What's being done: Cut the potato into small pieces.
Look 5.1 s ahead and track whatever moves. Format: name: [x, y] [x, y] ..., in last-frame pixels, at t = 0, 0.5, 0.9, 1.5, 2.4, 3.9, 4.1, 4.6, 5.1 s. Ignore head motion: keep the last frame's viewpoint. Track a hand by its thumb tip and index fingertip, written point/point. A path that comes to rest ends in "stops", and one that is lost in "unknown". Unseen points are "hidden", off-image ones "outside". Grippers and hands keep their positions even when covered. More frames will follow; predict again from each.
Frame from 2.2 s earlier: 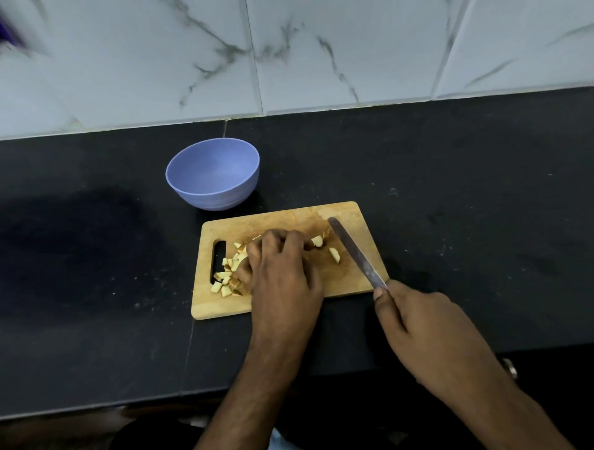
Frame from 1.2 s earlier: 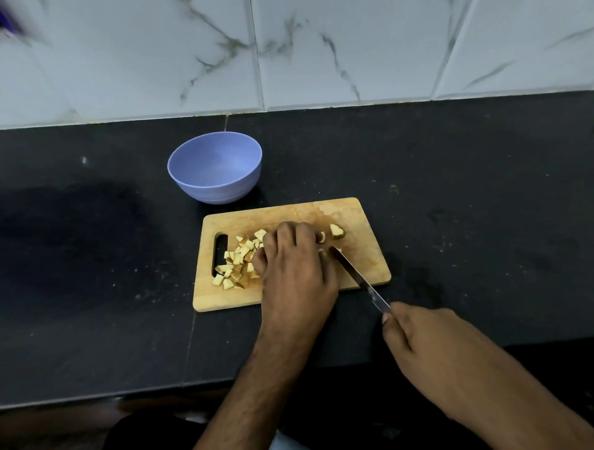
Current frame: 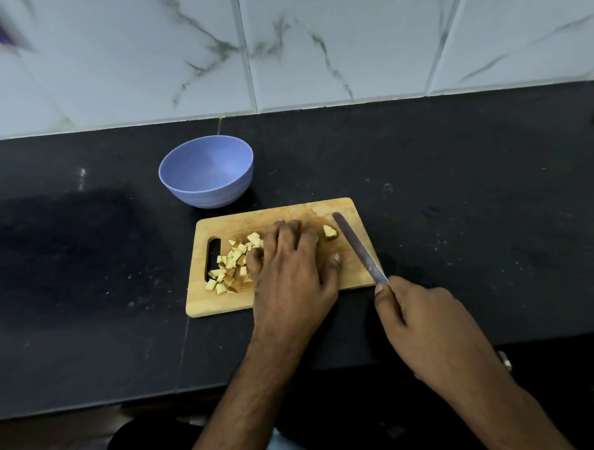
black-handled knife: [376, 272] [376, 272] [365, 288] [357, 295] [370, 313] [376, 276] [378, 274] [362, 267] [373, 288]
left hand: [338, 252]/[317, 226] [337, 254]/[327, 243] [332, 262]/[323, 254] [324, 258]/[320, 254] [324, 260]/[315, 249] [332, 246]/[312, 214] [333, 235]/[321, 211] [331, 231]/[324, 219] [335, 235]/[316, 230]
right hand: [374, 279]/[383, 307] [374, 281]/[385, 308] [365, 295]/[375, 319] [358, 304]/[369, 330] [372, 319]/[384, 342] [372, 283]/[375, 306] [375, 282]/[378, 308] [363, 276]/[369, 294] [376, 294]/[382, 313]

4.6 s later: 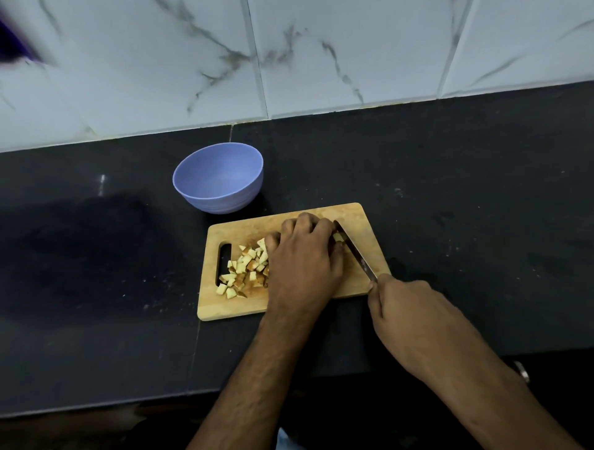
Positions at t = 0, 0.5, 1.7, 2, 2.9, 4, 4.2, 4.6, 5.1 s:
black-handled knife: [370, 273] [381, 295] [378, 285] [383, 283] [373, 288] [381, 276] [382, 278] [378, 283] [348, 247]
left hand: [339, 237]/[332, 224] [343, 240]/[325, 236] [345, 245]/[337, 233] [326, 239]/[323, 232] [335, 240]/[331, 236] [346, 236]/[344, 241] [328, 237]/[324, 238] [304, 240]/[310, 243] [261, 265]/[223, 245]
right hand: [371, 283]/[377, 300] [385, 301]/[391, 320] [379, 294]/[383, 320] [383, 291]/[382, 315] [373, 292]/[378, 318] [381, 283]/[385, 309] [379, 285]/[381, 308] [375, 285]/[381, 304] [360, 262]/[361, 229]

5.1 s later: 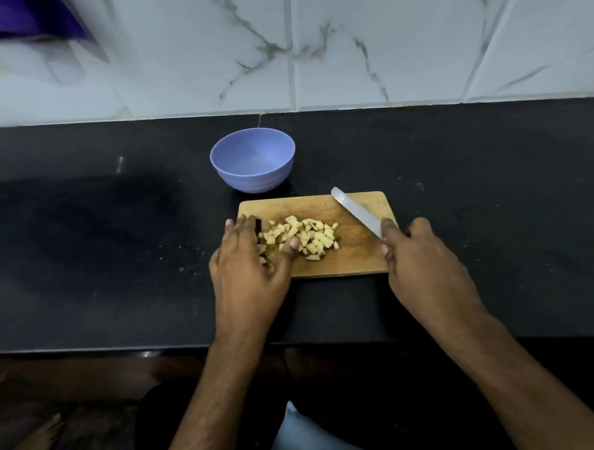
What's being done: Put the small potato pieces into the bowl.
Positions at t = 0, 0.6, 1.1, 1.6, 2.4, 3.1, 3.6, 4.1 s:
black-handled knife: [376, 225] [395, 234] stops
diced potato pieces: [302, 238] [283, 237] [291, 233] [314, 232] [312, 230] [315, 220] [303, 226] [304, 224]
left hand: [293, 237]/[255, 219] [327, 274]/[275, 220] [318, 277]/[275, 206] [318, 260]/[282, 202] [327, 264]/[311, 202] [304, 214]/[306, 211] [299, 213]/[301, 199] [317, 244]/[302, 218]
right hand: [384, 243]/[386, 214] [301, 235]/[313, 201] [291, 240]/[284, 217] [345, 212]/[319, 197] [325, 219]/[316, 201] [339, 202]/[326, 190] [299, 245]/[305, 207] [308, 233]/[306, 214]

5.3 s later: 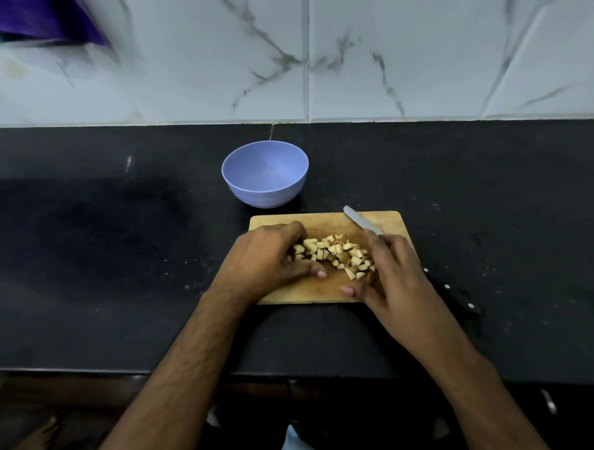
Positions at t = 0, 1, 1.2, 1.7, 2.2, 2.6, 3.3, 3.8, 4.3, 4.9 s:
diced potato pieces: [332, 253] [320, 249] [325, 239] [331, 223] [313, 185] [286, 124] [271, 139] stops
left hand: [330, 269]/[305, 240] [332, 270]/[309, 237] [331, 253]/[309, 238] [327, 239]/[314, 237] [304, 209]/[288, 215] [276, 153]/[267, 163] [250, 161]/[257, 157] [250, 156]/[260, 143] [288, 154]/[294, 146] [330, 248]/[322, 228]
right hand: [344, 285]/[361, 232] [323, 251]/[321, 231] [330, 241]/[326, 236] [338, 229]/[331, 227] [335, 199]/[328, 203] [309, 161]/[299, 168] [288, 154]/[276, 146] [291, 150]/[277, 137] [338, 155]/[330, 146] [325, 182]/[321, 173]

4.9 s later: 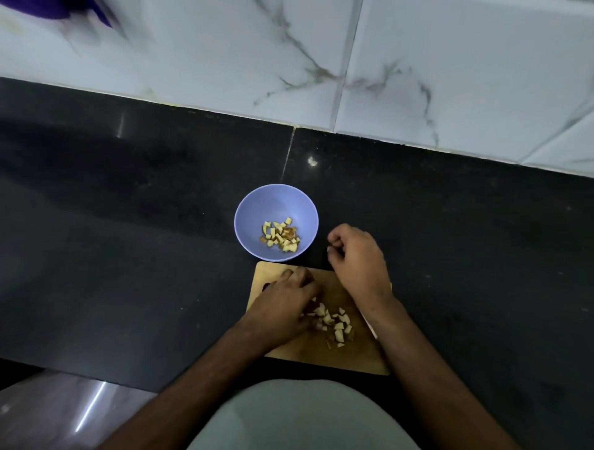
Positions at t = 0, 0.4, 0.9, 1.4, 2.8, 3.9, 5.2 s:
left hand: [320, 319]/[318, 290] [310, 310]/[318, 298] [313, 303]/[314, 296] [297, 247]/[296, 233] [287, 267]/[283, 266] [252, 313]/[251, 303] [262, 314]/[264, 309]
right hand: [330, 248]/[328, 238] [312, 223]/[307, 207] [326, 231]/[318, 220] [331, 328]/[328, 292] [307, 267]/[296, 246] [262, 313]/[265, 312] [279, 248]/[277, 234]

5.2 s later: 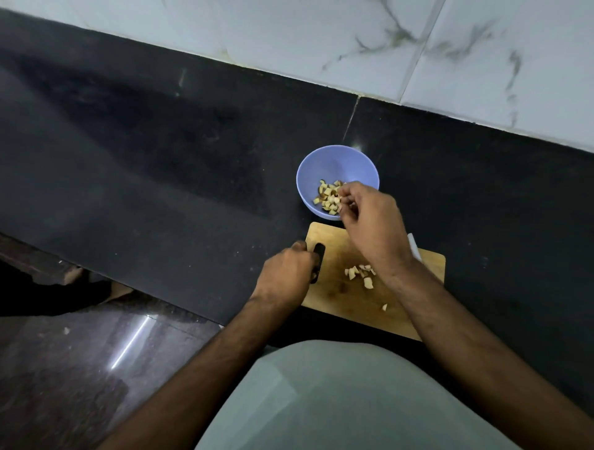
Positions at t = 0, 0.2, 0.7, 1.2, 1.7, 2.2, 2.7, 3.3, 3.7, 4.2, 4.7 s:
wooden cutting board: [369, 280] [369, 280] [369, 280] [363, 280] [393, 286] [403, 291] stops
left hand: [313, 266]/[314, 263] [313, 263]/[312, 259] [312, 266]/[308, 253] [308, 274]/[291, 262] [331, 274]/[322, 261] [320, 278]/[321, 256] [302, 280]/[301, 272] [319, 214]/[321, 213] [354, 218]/[357, 207] [377, 281]/[395, 273] [378, 282]/[383, 275]
right hand: [341, 203]/[340, 189] [338, 211]/[335, 202] [328, 264]/[318, 255] [317, 273]/[313, 256] [353, 272]/[341, 255] [348, 277]/[345, 267] [318, 272]/[308, 265] [351, 202]/[350, 199] [384, 212]/[378, 203] [401, 294]/[402, 270] [390, 280]/[388, 271]

